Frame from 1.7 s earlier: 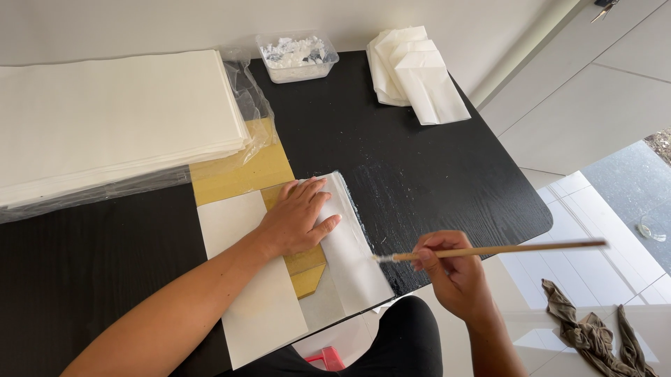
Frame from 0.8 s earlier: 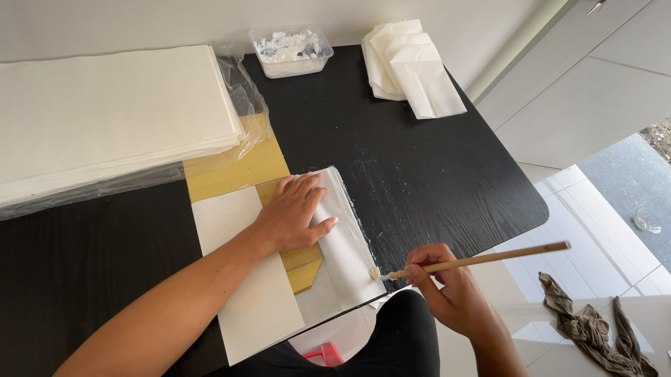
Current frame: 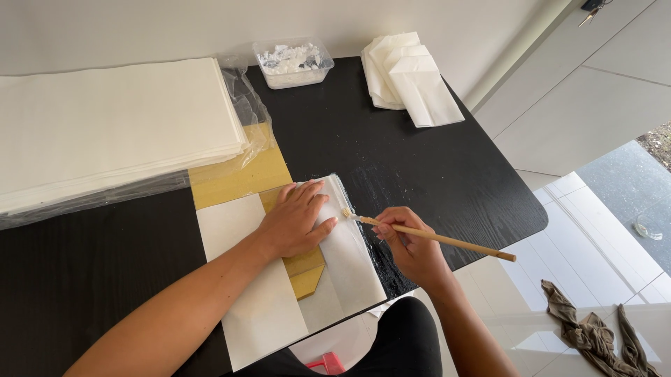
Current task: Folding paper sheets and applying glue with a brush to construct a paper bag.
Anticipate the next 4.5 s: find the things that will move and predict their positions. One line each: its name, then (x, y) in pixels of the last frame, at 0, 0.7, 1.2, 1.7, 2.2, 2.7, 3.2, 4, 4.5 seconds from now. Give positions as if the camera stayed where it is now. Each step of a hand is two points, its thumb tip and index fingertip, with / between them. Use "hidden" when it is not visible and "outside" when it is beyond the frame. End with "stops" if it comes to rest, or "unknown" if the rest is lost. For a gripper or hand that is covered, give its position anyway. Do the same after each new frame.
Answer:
long wooden glue brush: (430, 236) (473, 266) (498, 278) (481, 286) (510, 278) (480, 285) (472, 288) (483, 289) (513, 316)
right hand: (383, 225)/(383, 225) (418, 279)/(419, 284) (420, 263)/(417, 265) (411, 283)/(413, 287) (426, 290)/(432, 295) (406, 276)/(405, 275) (414, 303)/(414, 307) (412, 287)/(408, 290) (436, 314)/(426, 311)

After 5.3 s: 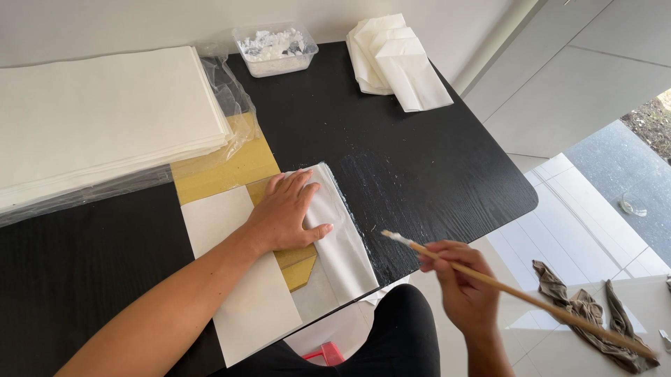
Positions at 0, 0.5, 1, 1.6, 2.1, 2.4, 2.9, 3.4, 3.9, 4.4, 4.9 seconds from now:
long wooden glue brush: (514, 292) (411, 178) (406, 186) (432, 200) (430, 210) (434, 220) (427, 232) (456, 203) (432, 200) (442, 216) (440, 223)
left hand: (330, 226)/(317, 190) (329, 216)/(314, 189) (329, 210)/(314, 187) (328, 211)/(315, 188) (326, 207)/(315, 186) (327, 208)/(316, 186) (326, 208)/(315, 185) (329, 212)/(314, 188) (328, 211)/(315, 188) stops
right hand: (439, 260)/(440, 258) (358, 173)/(359, 166) (355, 185)/(357, 182) (379, 226)/(380, 222) (390, 251)/(387, 253) (395, 261)/(396, 264) (401, 274)/(405, 277) (390, 199)/(396, 196) (375, 215)/(379, 214) (391, 252)/(392, 249) (399, 264)/(401, 272)

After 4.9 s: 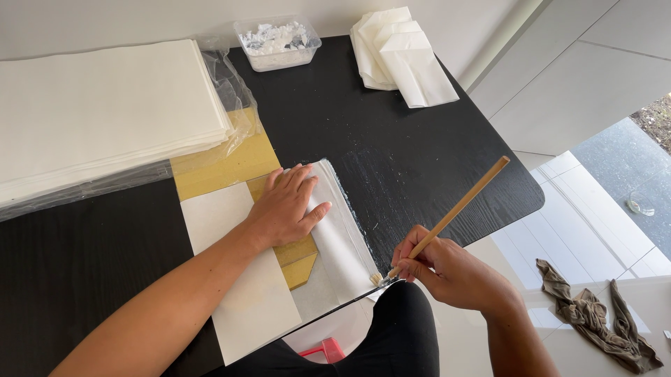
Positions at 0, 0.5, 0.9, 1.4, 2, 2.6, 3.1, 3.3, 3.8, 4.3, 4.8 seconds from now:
long wooden glue brush: (443, 222) (426, 214) (428, 220) (490, 243) (483, 266) (465, 206) (432, 178) (423, 168) (407, 142) (389, 124) (397, 139)
right hand: (401, 264)/(403, 272) (396, 265)/(393, 257) (405, 272)/(404, 261) (394, 240)/(407, 236) (407, 280)/(410, 282) (411, 252)/(410, 239) (380, 218)/(382, 212) (373, 205)/(376, 200) (354, 171)/(359, 171) (340, 145)/(345, 148) (341, 143)/(345, 146)

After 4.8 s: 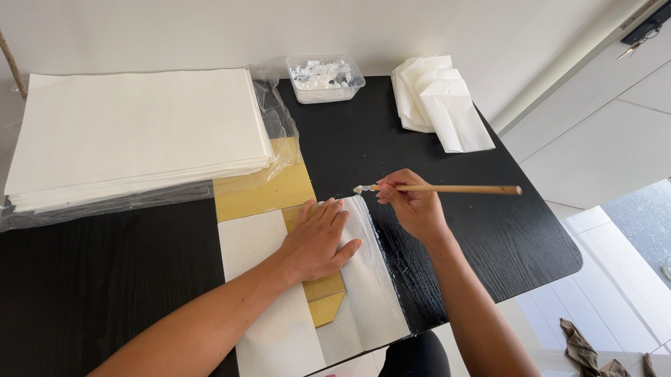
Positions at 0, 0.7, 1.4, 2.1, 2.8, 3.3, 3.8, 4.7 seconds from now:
long wooden glue brush: (437, 188) (459, 241) (519, 342) (490, 257) (503, 302) (522, 281) (473, 109) (387, 83)
folded white paper sheet: (313, 295) (311, 294) (308, 295) (310, 292) (306, 294) (309, 292) (308, 282) (295, 254)
left hand: (361, 245)/(347, 220) (361, 243)/(347, 219) (359, 244)/(346, 217) (359, 242)/(346, 219) (358, 238)/(347, 218) (355, 230)/(340, 199) (349, 217)/(338, 194) (327, 199)/(330, 178)
right hand: (380, 185)/(383, 188) (396, 240)/(396, 245) (434, 332)/(430, 332) (422, 243)/(421, 243) (429, 309)/(426, 310) (460, 303)/(455, 304) (438, 109)/(416, 119) (372, 68)/(373, 96)

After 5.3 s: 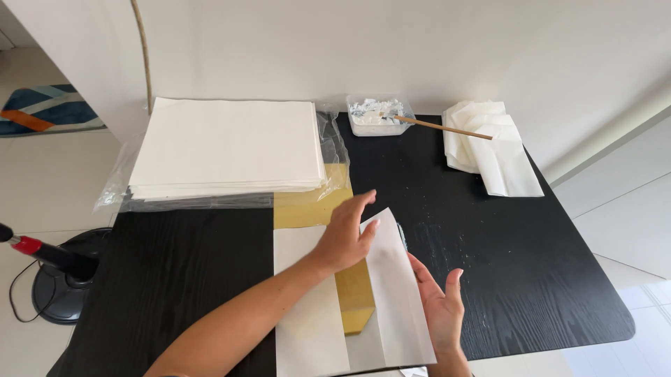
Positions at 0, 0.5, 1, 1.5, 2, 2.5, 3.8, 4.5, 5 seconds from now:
folded white paper sheet: (351, 298) (343, 301) (341, 298) (326, 299) (325, 298) (327, 298) (324, 297) (321, 298) (325, 294)
left hand: (377, 222)/(376, 194) (324, 327)/(313, 257) (325, 326)/(313, 256) (326, 325)/(314, 256) (326, 330)/(313, 258) (342, 376)/(346, 321) (328, 293)/(324, 249) outside/(343, 349) outside/(340, 373)
right hand: (459, 267)/(400, 254) (455, 281)/(399, 257) (451, 276)/(399, 256) (435, 277)/(378, 249) (388, 247)/(353, 252) (342, 208)/(331, 230) outside/(344, 323) (331, 299)/(321, 269) (319, 262)/(315, 232)

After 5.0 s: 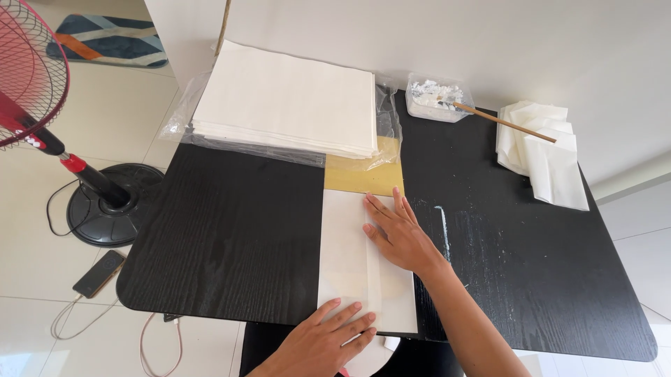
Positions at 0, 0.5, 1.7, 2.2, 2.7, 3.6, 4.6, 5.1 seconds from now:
left hand: (355, 367)/(371, 333) outside/(368, 327) (332, 317)/(339, 275) (349, 318)/(342, 263) (340, 315)/(338, 262) (337, 304)/(337, 263) (352, 330)/(343, 279) (358, 337)/(340, 279)
right hand: (367, 228)/(365, 199) (365, 309)/(366, 258) (371, 304)/(363, 269) (386, 365)/(369, 353) (375, 273)/(368, 242) (366, 318)/(371, 259) (371, 337)/(388, 287) (401, 323)/(393, 280)

